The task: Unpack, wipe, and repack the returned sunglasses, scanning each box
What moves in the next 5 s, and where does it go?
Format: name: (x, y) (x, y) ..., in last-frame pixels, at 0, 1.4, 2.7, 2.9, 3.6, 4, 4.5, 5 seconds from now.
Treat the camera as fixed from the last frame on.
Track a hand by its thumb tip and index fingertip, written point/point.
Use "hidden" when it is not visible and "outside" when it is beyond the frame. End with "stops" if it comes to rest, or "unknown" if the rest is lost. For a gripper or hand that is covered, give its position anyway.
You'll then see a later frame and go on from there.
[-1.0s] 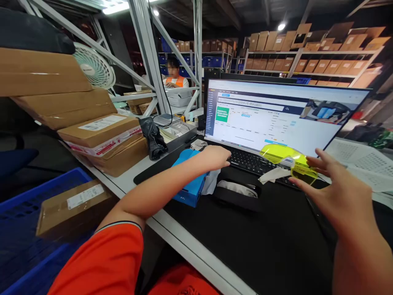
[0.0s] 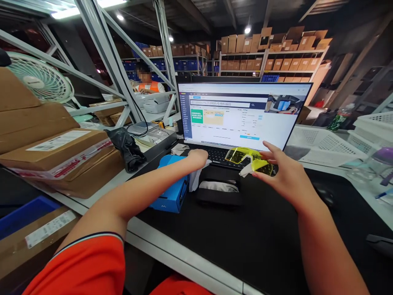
yellow sunglasses lens: (250, 160) (236, 171) (229, 191) (231, 195) (236, 202) (229, 200) (219, 191) (212, 181)
white lens sleeve: hidden (209, 177) (204, 203) (205, 206) (212, 214) (212, 216) (207, 222) (209, 204)
right hand: (255, 172)/(262, 142) (253, 184)/(253, 161) (237, 203)/(222, 176) (240, 208)/(228, 175) (240, 216)/(230, 181) (225, 216)/(217, 177) (222, 188)/(217, 174) (220, 194)/(218, 183)

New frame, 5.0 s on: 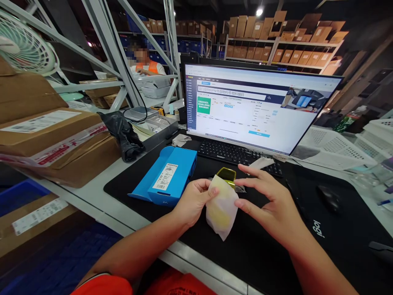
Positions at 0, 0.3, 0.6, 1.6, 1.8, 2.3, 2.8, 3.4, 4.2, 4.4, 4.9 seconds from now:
white lens sleeve: (221, 209) (219, 201) (222, 202) (237, 227) (282, 195) (234, 187) (229, 209) (225, 209) (225, 209) (226, 209) (223, 210)
black zippered glasses case: (221, 186) (221, 186) (221, 186) (221, 186) (229, 194) (233, 216) (226, 226) (224, 220) stops
left hand: (222, 188)/(217, 191) (219, 190)/(216, 191) (218, 187)/(219, 194) (227, 215)/(230, 203) (221, 207)/(221, 185) (212, 220)/(219, 220) (215, 231)/(216, 206) (216, 230)/(219, 196) (209, 226)/(217, 194) (210, 232)/(219, 197) (210, 229)/(208, 204)
right hand: (236, 199)/(233, 186) (234, 197)/(234, 200) (240, 190)/(239, 196) (242, 215)/(237, 209) (296, 183)/(290, 175) (255, 181)/(246, 177) (246, 214)/(230, 213) (236, 233)/(226, 206) (238, 240)/(233, 207) (238, 242)/(233, 208) (240, 244)/(235, 211)

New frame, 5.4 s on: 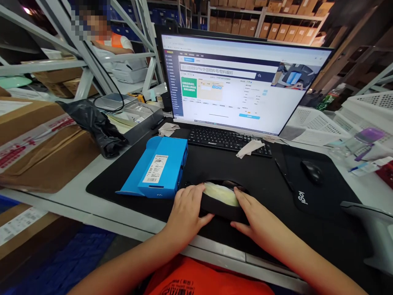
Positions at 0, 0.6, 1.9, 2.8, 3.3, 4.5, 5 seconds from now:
white lens sleeve: (220, 194) (234, 195) hidden hidden hidden hidden hidden
black zippered glasses case: (221, 203) (232, 204) (244, 179) (235, 192) (233, 199) (249, 196) (241, 190)
left hand: (208, 212)/(208, 189) (223, 217)/(235, 173) (222, 204)/(215, 162) (222, 181)/(216, 196) (261, 184)/(250, 193) (235, 224)/(241, 174) (224, 210)/(228, 170)
right hand: (237, 222)/(231, 191) (242, 237)/(243, 198) (253, 195)/(249, 168) (247, 206)/(235, 177) (236, 194)/(236, 184) (288, 198)/(276, 197) (262, 163)/(253, 151)

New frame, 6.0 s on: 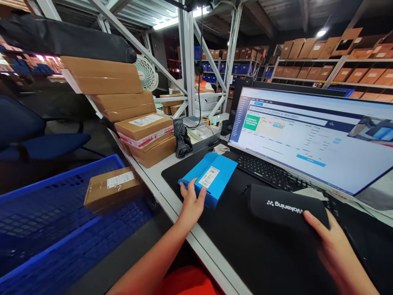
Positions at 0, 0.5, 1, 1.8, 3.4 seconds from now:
black zippered glasses case: (287, 211) (325, 204) (390, 217) (318, 210) hidden
blue Wakening sunglasses box: (209, 177) (246, 196) (257, 212) (270, 198) (264, 227)
left hand: (203, 186)/(197, 180) (230, 229)/(240, 222) (220, 252)/(238, 282) (243, 241)/(240, 199) (220, 237)/(228, 215)
right hand: (303, 209)/(304, 198) (360, 208)/(350, 206) outside (340, 227)/(386, 223) unknown

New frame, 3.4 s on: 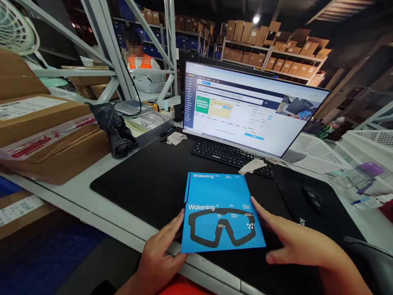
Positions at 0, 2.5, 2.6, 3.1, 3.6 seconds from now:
blue Wakening sunglasses box: (221, 211) (202, 153) (203, 154) (205, 161) (223, 199)
gray barcode scanner: hidden (261, 215) (251, 217) (318, 223) (376, 271)
left hand: (180, 239)/(185, 215) (184, 164)/(193, 163) (185, 165)/(193, 164) (189, 169)/(193, 166) (197, 201)/(202, 173)

